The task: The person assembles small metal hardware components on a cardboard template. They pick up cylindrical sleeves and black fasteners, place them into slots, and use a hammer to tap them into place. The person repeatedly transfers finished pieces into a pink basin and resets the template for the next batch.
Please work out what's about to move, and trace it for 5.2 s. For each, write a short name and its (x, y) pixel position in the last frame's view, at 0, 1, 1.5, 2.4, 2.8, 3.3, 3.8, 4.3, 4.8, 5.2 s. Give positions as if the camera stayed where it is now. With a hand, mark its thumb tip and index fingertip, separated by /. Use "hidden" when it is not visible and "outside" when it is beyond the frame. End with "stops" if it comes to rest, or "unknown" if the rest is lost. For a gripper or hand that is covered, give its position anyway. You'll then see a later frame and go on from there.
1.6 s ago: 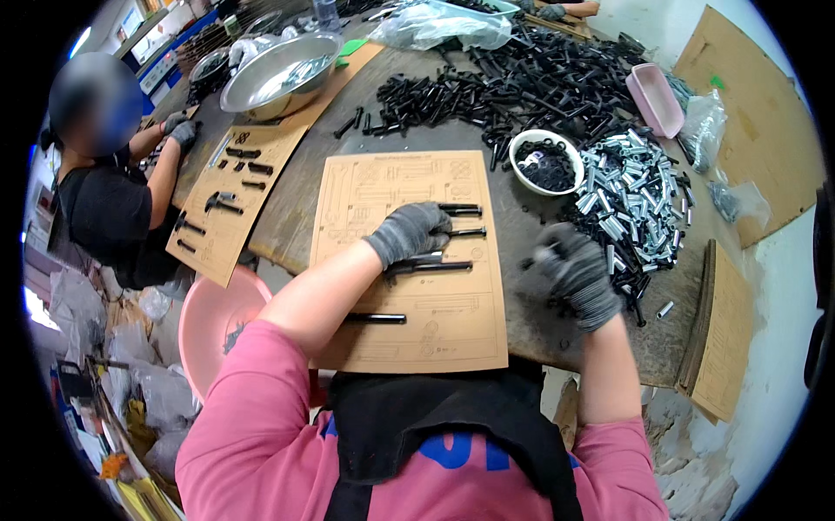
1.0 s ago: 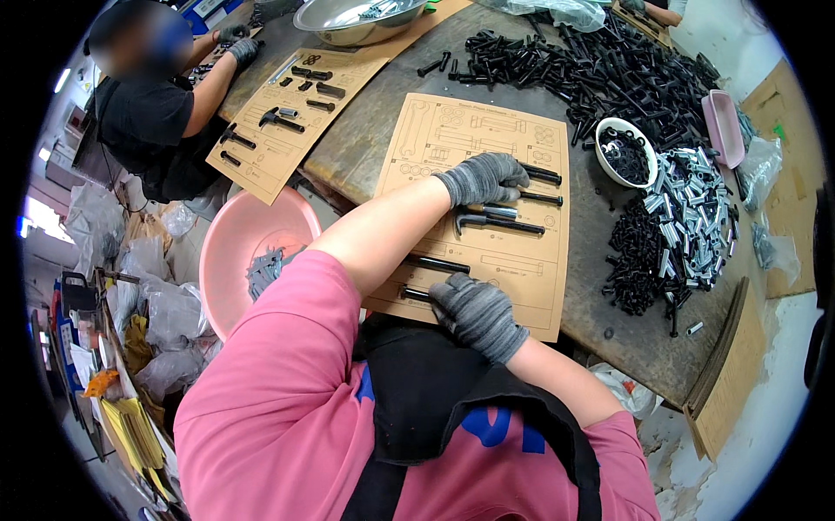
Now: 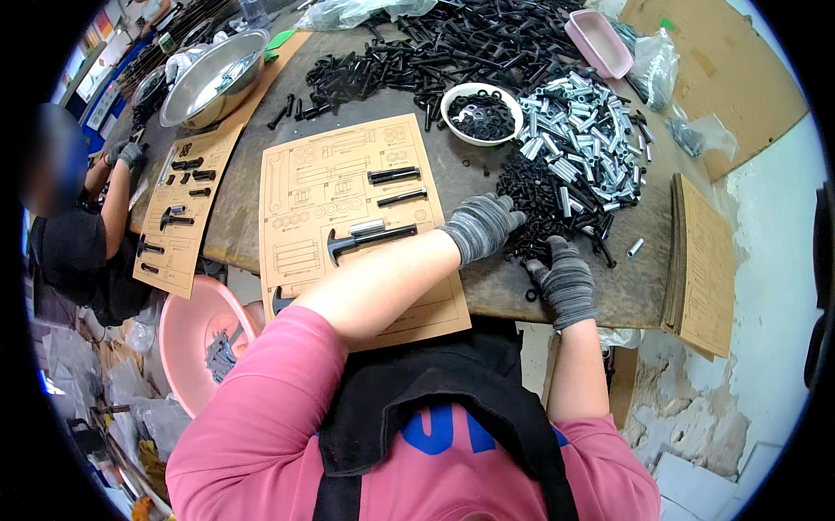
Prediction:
bunch of small black screws: (518, 216) (362, 174) (338, 183) (347, 184) (350, 183) (343, 186) stops
bunch of small black screws: hidden hidden hidden hidden hidden hidden hidden (514, 227) (449, 192) (311, 187)
left hand: (501, 232)/(515, 217) (361, 181)/(365, 174) (337, 190)/(336, 183) (345, 200)/(345, 184) (348, 196)/(347, 183) (350, 196)/(349, 182) (418, 199)/(423, 180) (497, 228)/(509, 221) (448, 199)/(454, 190) (305, 191)/(311, 183)
right hand: (534, 262)/(553, 242) (564, 225)/(566, 215) (366, 181)/(363, 176) (371, 178)/(367, 170) (373, 175)/(368, 169) (378, 167)/(379, 159) (554, 243)/(560, 229) (521, 258)/(525, 250) (524, 253)/(524, 242) (509, 213)/(510, 203)

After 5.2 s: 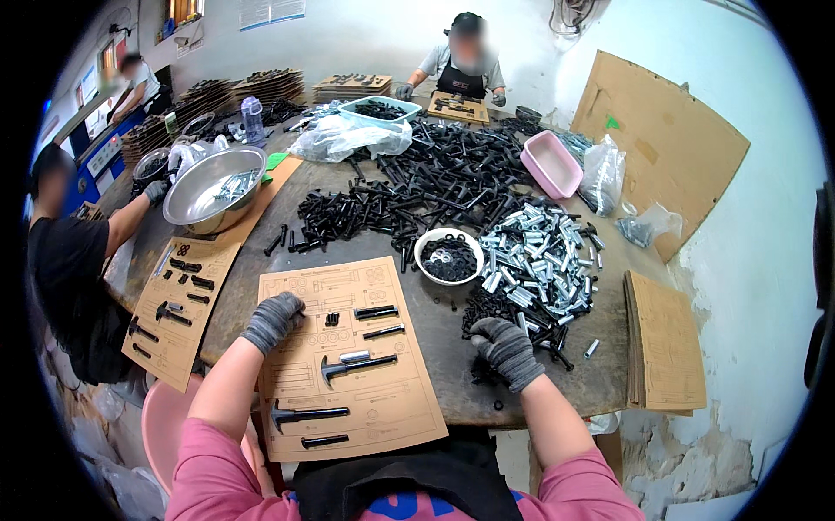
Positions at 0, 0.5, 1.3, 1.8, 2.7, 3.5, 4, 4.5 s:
left hand: (296, 316)/(301, 309) (295, 322)/(298, 316) (290, 315)/(292, 300) (288, 329)/(285, 310) (300, 323)/(293, 309) (312, 247)/(310, 225) (308, 235)/(305, 226) (318, 251)/(321, 243)
right hand: (473, 340)/(474, 331) (380, 317)/(381, 310) (310, 306)/(310, 303) (314, 309)/(313, 303) (328, 302)/(329, 295) (355, 293)/(357, 289) (355, 294)/(358, 289) (341, 275)/(344, 243)

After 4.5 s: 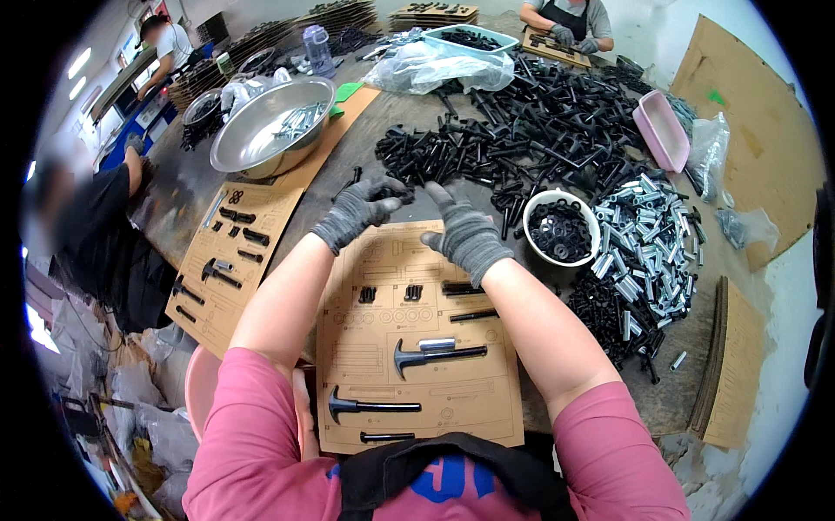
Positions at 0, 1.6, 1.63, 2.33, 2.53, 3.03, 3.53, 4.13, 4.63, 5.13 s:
pair of black bolts: (402, 197) (375, 246) (377, 250) (395, 247) (382, 257) (383, 272) stops
pair of black bolts: hidden (429, 252) (429, 251) (434, 250) (432, 257) (423, 266) stops
left hand: (399, 204)/(403, 193) (373, 253)/(378, 239) (373, 254)/(378, 241) (383, 254)/(387, 240) (370, 266)/(379, 248) (371, 278)/(384, 259) (267, 344)/(267, 331) (268, 405)/(253, 393) (285, 399)/(277, 392) (267, 408)/(250, 402)
right hand: (427, 234)/(432, 194) (440, 259)/(443, 248) (443, 259)/(448, 248) (445, 245)/(446, 237) (440, 264)/(443, 247) (428, 271)/(424, 257) (448, 289)/(444, 275) (470, 342)/(460, 326) (474, 350)/(466, 337) (467, 355)/(460, 341)

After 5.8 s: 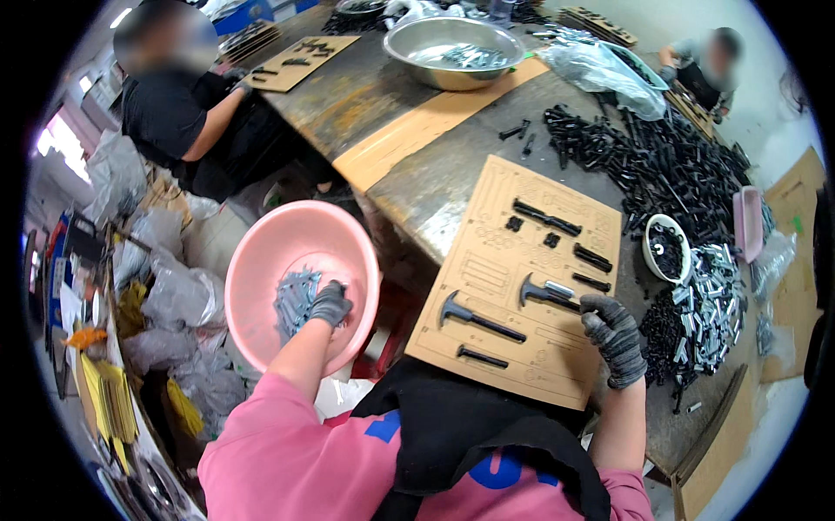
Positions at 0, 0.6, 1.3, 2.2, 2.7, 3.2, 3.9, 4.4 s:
flat silver wrench: (339, 289) (503, 263) (531, 193) (495, 185) hidden hidden (485, 206) (485, 206)
bunch of black washers: hidden hidden hidden (659, 243) (616, 215) (558, 186) (524, 187) (527, 188)
left hand: (347, 302)/(341, 294) (497, 257)/(494, 243) (506, 209)/(509, 201) (490, 204)/(477, 192) (534, 198)/(529, 179) (552, 191)/(555, 179) (507, 175)/(518, 166) (517, 182)/(522, 178)
right hand: (585, 321)/(586, 305) (512, 311)/(527, 262) (639, 256)/(640, 242) (660, 250)/(659, 246) (614, 215)/(610, 217) (561, 189)/(552, 184) (536, 194)/(534, 183) (536, 196)/(534, 192)

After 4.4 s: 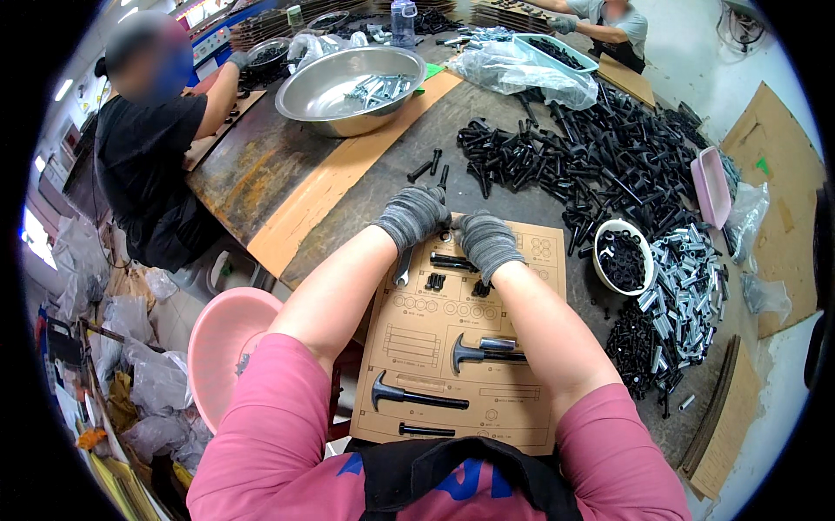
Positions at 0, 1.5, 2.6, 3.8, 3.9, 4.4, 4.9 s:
printed cardboard template: (467, 331) (470, 330) (402, 310) (273, 200) (271, 201) (261, 207) (261, 207)
black hex bolt: (427, 430) (427, 430) (334, 394) (206, 242) (203, 241) hidden hidden
bunch of small black screws: (481, 289) (481, 289) (408, 268) (285, 178) (281, 178) hidden hidden
bunch of small black screws: (434, 281) (434, 281) (365, 256) (269, 166) (264, 166) hidden hidden
pair of black bolts: (450, 262) (450, 262) (385, 241) (284, 160) (279, 161) hidden hidden
pair of black bolts: (490, 266) (490, 266) (427, 249) (302, 170) (298, 170) hidden hidden
flat silver wrench: (403, 266) (403, 266) (344, 229) (266, 151) (264, 150) hidden hidden
bunch of black washers: (447, 229) (444, 232) (385, 210) (298, 143) (294, 144) hidden hidden
left hand: (436, 225)/(442, 218) (432, 219)/(435, 197) (275, 348)/(281, 339) (218, 266)/(222, 263) (218, 268)/(216, 268) (369, 279)/(358, 248) (467, 328)/(472, 307)
right hand: (461, 235)/(459, 228) (572, 334)/(572, 321) (514, 353)/(497, 333) (526, 384)/(509, 364) (573, 383)/(554, 365) (634, 403)/(656, 383) (679, 467)/(705, 467)

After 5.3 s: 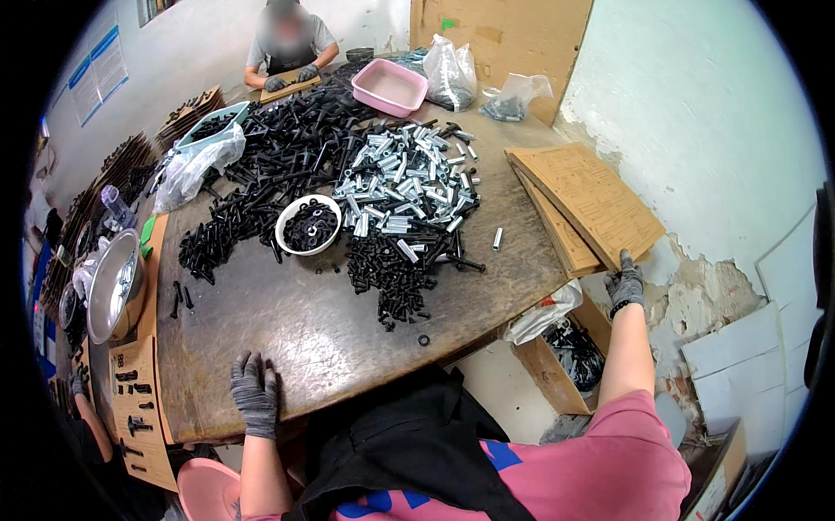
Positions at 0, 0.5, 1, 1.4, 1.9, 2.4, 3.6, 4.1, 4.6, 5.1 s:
stack of cardboard templates: (587, 202) (538, 163) (220, 287) (259, 409) (283, 360) stops
silver cylindrical sleeve: hidden hidden hidden (407, 243) (357, 259) (278, 356) stops
black T-head bolts: hidden hidden hidden hidden hidden hidden hidden (340, 179) (376, 135) (321, 300)
left hand: (266, 372)/(255, 357) (298, 372)/(283, 350) (187, 386)/(199, 359) (203, 453)/(202, 439) (233, 403)/(216, 391) (259, 362)/(238, 338) (263, 340)/(243, 322) (263, 340)/(243, 322) unknown
right hand: (620, 250)/(625, 256) (577, 247)/(571, 245) (344, 395)/(330, 369) (408, 253)/(418, 237) (361, 268)/(366, 250) (294, 351)/(286, 342) (351, 165)/(346, 159) (346, 172)/(351, 163) (380, 145)/(381, 135) (341, 244)/(339, 265)

